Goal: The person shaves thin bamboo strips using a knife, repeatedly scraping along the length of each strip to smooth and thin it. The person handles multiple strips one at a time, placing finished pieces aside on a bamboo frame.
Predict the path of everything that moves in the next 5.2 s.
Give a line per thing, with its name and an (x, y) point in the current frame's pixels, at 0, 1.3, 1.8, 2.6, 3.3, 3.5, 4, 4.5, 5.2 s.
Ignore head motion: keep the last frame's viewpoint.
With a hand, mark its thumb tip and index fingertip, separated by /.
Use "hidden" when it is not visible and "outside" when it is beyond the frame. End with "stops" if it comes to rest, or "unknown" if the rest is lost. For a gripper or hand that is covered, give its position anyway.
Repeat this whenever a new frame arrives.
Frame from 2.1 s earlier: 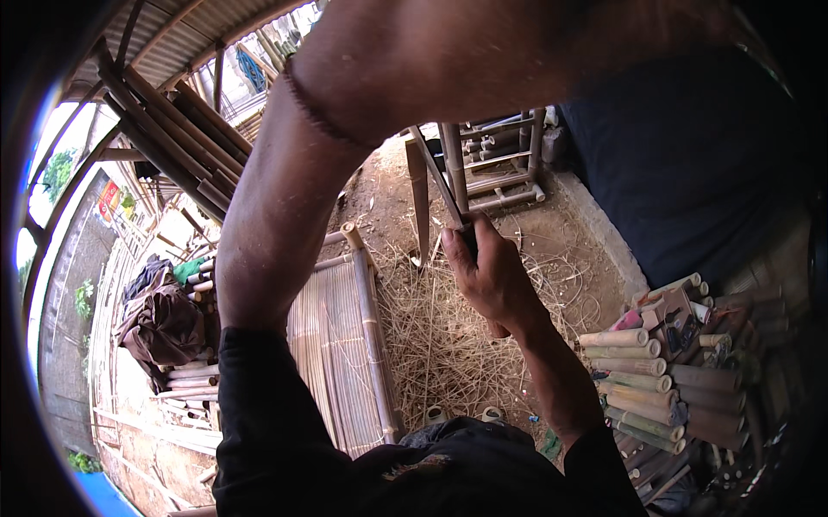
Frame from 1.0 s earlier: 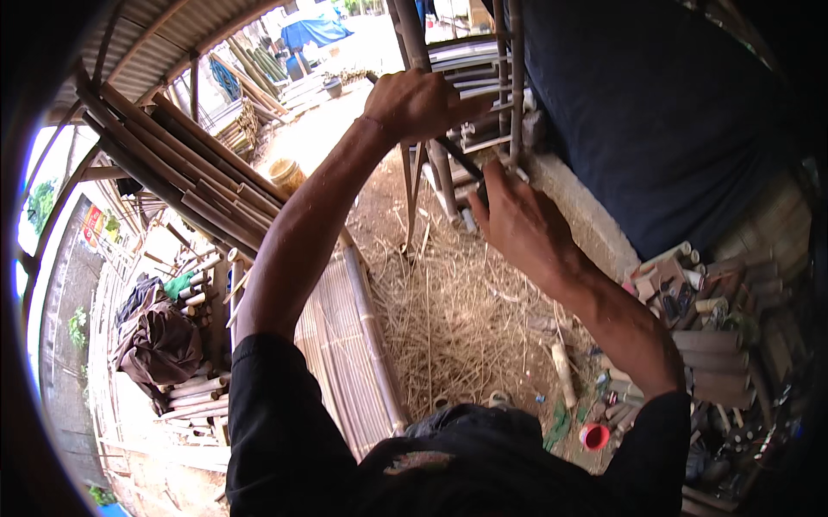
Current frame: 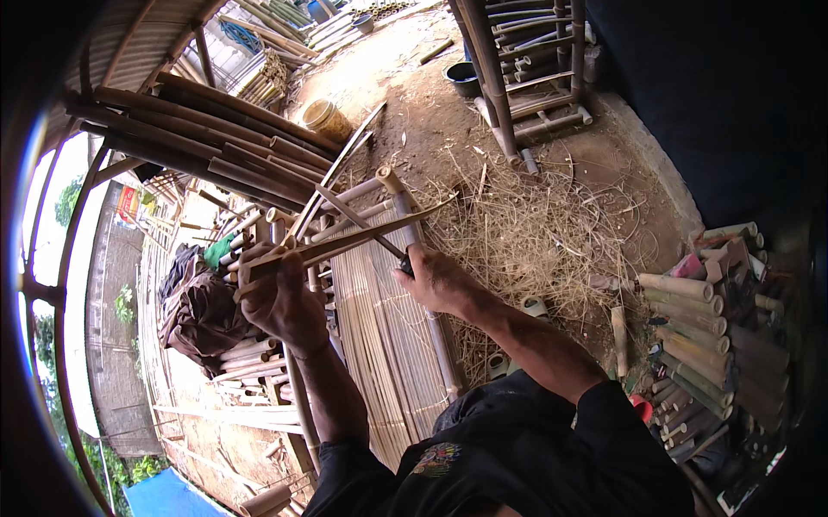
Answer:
long knife with wooden handle: (382, 240) (383, 209) (434, 188) (484, 245) (475, 245) (476, 242) (462, 236) (498, 268) (504, 282)
long thin bamboo strip: (330, 243) (330, 212) (319, 166) (360, 167) (368, 192) (375, 200) (372, 201) (392, 227) (428, 230)
long thin bamboo strip: (336, 251) (335, 253) (311, 209) (362, 188) (363, 221) (368, 231) (363, 246) (382, 253) (426, 249)
left hand: (287, 255)/(273, 250) (325, 215)/(316, 212) (324, 173)/(296, 172) (368, 168)/(368, 173) (398, 203)/(393, 207) (398, 205)/(395, 208) (390, 202)/(386, 210) (414, 231)/(411, 231) (403, 221)/(402, 227)
right hand: (396, 271)/(415, 265) (413, 228)/(423, 227) (455, 205)/(464, 201) (487, 256)/(499, 246) (490, 255)/(499, 247) (488, 249)/(496, 241) (476, 244)/(489, 239) (516, 277)/(523, 273) (517, 288)/(524, 290)

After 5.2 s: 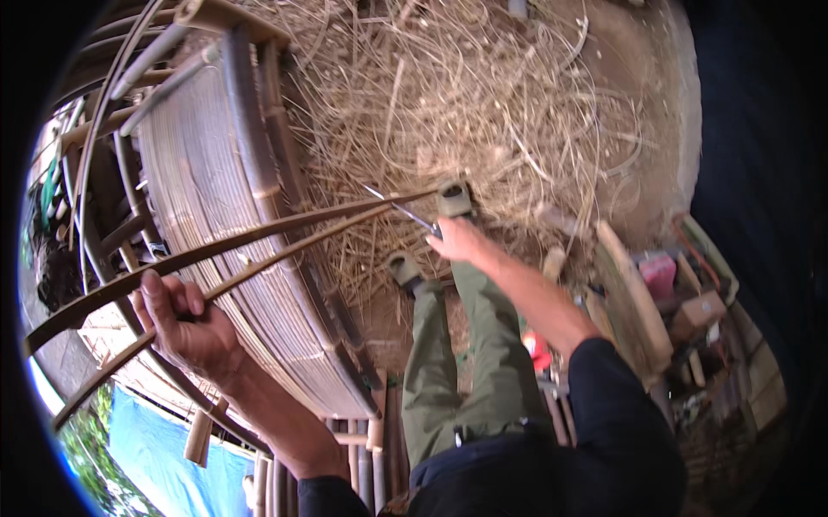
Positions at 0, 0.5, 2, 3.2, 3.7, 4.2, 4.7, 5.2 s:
long knife with wooden handle: (411, 216) (393, 230) (156, 479) outside outside outside (276, 516) (314, 400)
long thin bamboo strip: (220, 246) (216, 312) (179, 467) hidden hidden hidden hidden hidden
long thin bamboo strip: (233, 282) (242, 324) (80, 257) (189, 293) stops
left hand: (146, 279)/(152, 289) (143, 377)/(138, 358) (147, 506)/(131, 492) unknown
right hand: (433, 238)/(443, 237) (424, 255)/(435, 249) (148, 468)/(150, 459) outside outside outside outside/(323, 509) (378, 426)/(396, 409)

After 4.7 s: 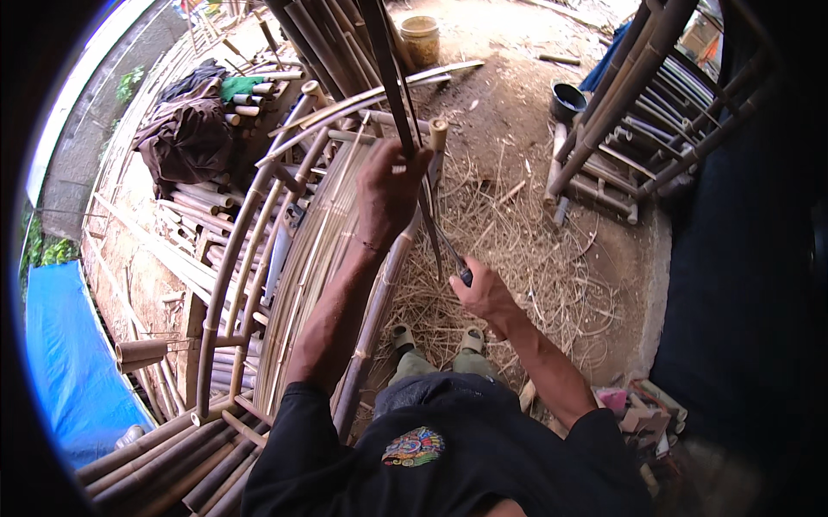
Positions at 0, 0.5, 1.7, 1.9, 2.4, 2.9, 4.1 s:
long knife with wooden handle: (453, 253) (478, 249) (456, 298) (436, 287) (487, 314) (577, 343) (548, 341)
long thin bamboo strip: (405, 136) (443, 153) (416, 227) (407, 245) (365, 290) (361, 176) (579, 279)
thin bamboo sliver: (411, 110) (466, 196) (420, 244) (414, 259) (371, 302) hidden (508, 163)
left hand: (426, 155)/(417, 147) (465, 163)/(460, 159) (377, 184)/(379, 195) (363, 194)/(362, 189) (212, 155)/(213, 165) (284, 40)/(275, 39) (582, 288)/(553, 283)
right hand: (453, 274)/(463, 273) (490, 269)/(496, 271) (461, 318)/(465, 323) (452, 311)/(458, 313) (499, 338)/(501, 338) (568, 366)/(568, 373) (551, 347)/(548, 349)

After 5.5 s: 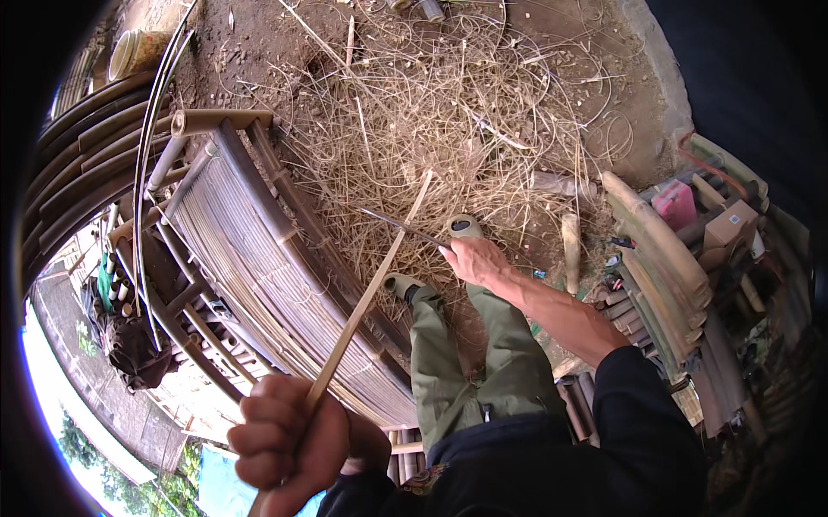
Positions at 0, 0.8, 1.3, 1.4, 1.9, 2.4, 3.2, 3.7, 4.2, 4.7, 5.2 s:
long knife with wooden handle: (417, 233) (417, 252) (229, 401) (212, 433) (317, 510) (301, 516) (117, 394) hidden hidden outside outside
long thin bamboo strip: (343, 343) (299, 455) (296, 447) (283, 462) (270, 494) (276, 512) (277, 469) (309, 432) (310, 428) outside outside
left hand: outside/(290, 456) outside (367, 490)/(364, 472) (364, 494)/(370, 479) (332, 506)/(330, 496) outside/(348, 516) outside/(422, 514) (462, 514)/(462, 510) (458, 512)/(455, 502) outside outside
right hand: (436, 256)/(452, 262) (391, 245)/(388, 254) (244, 418)/(263, 405) (238, 451)/(254, 426) outside/(315, 502) outside/(302, 508) (143, 436)/(140, 358) (54, 384)/(47, 253) unknown

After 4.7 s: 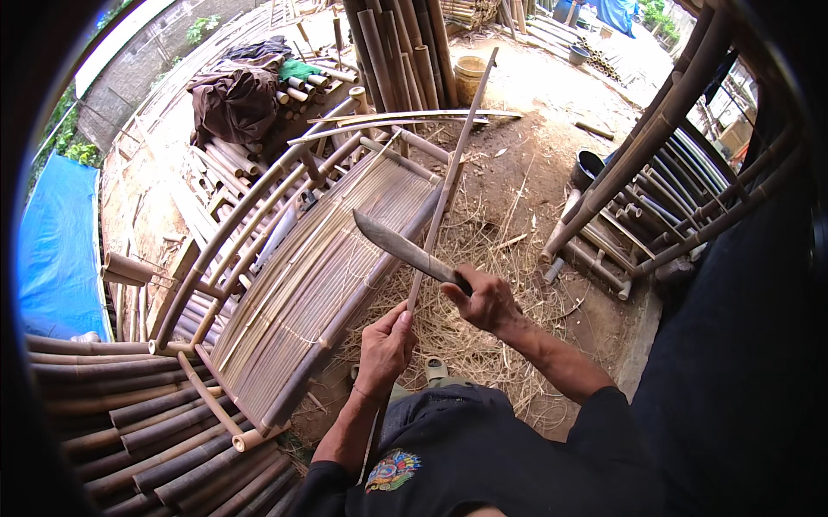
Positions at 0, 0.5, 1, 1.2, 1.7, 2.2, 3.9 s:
long knife with wooden handle: (424, 262) (436, 240) (471, 228) (542, 175) (578, 150) (415, 308) (452, 231)
long thin bamboo strip: (432, 239) (448, 241) (465, 243) (478, 254) (478, 278) (444, 241) (456, 258)
left hand: (407, 314)/(418, 303) (411, 340)/(418, 326) (409, 369)/(415, 356) (391, 401)/(399, 389) (361, 441)/(370, 430) (406, 316)/(426, 310) (422, 351)/(435, 337)
right hand: (439, 302)/(457, 294) (458, 271)/(473, 266) (497, 240)/(508, 242) (547, 198)/(556, 208) (588, 180)/(590, 183) (440, 317)/(458, 294) (472, 266)/(489, 259)

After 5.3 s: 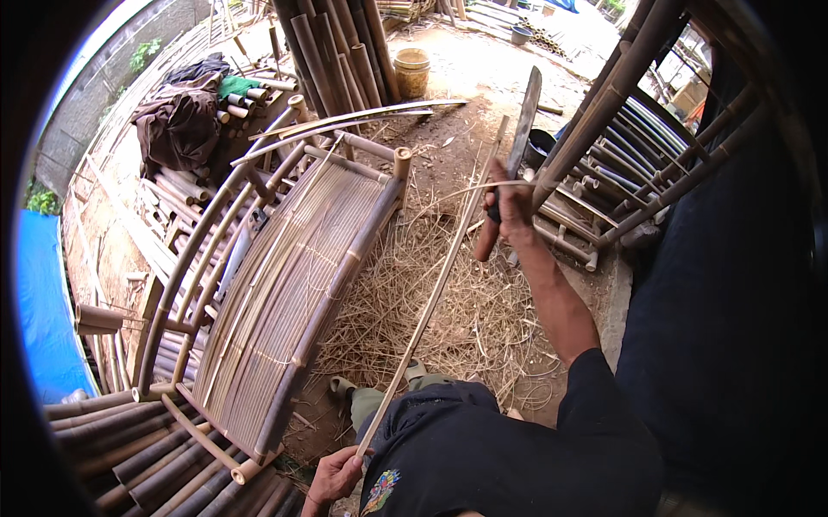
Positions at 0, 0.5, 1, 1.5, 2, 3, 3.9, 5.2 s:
long knife with wooden handle: (512, 162) (415, 182) (406, 281) (408, 290) (419, 244) (407, 281) (380, 227) (397, 257)
long thin bamboo strip: (433, 295) (397, 288) (392, 308) (391, 330) (398, 341) (152, 232) (369, 263) (367, 260)
left hand: (358, 456)/(369, 452) (396, 309)/(409, 307) (393, 340)/(404, 341) (389, 358)/(390, 350) (386, 376)/(404, 381) (132, 203)/(155, 174) (355, 344)/(359, 336) (357, 357)/(361, 344)
right hand: (497, 158)/(490, 171) (418, 212)/(428, 222) (439, 272)/(452, 255) (436, 285)/(449, 270) (449, 267)/(458, 259) (396, 298)/(394, 308) (395, 258)/(413, 252) (426, 276)/(438, 273)

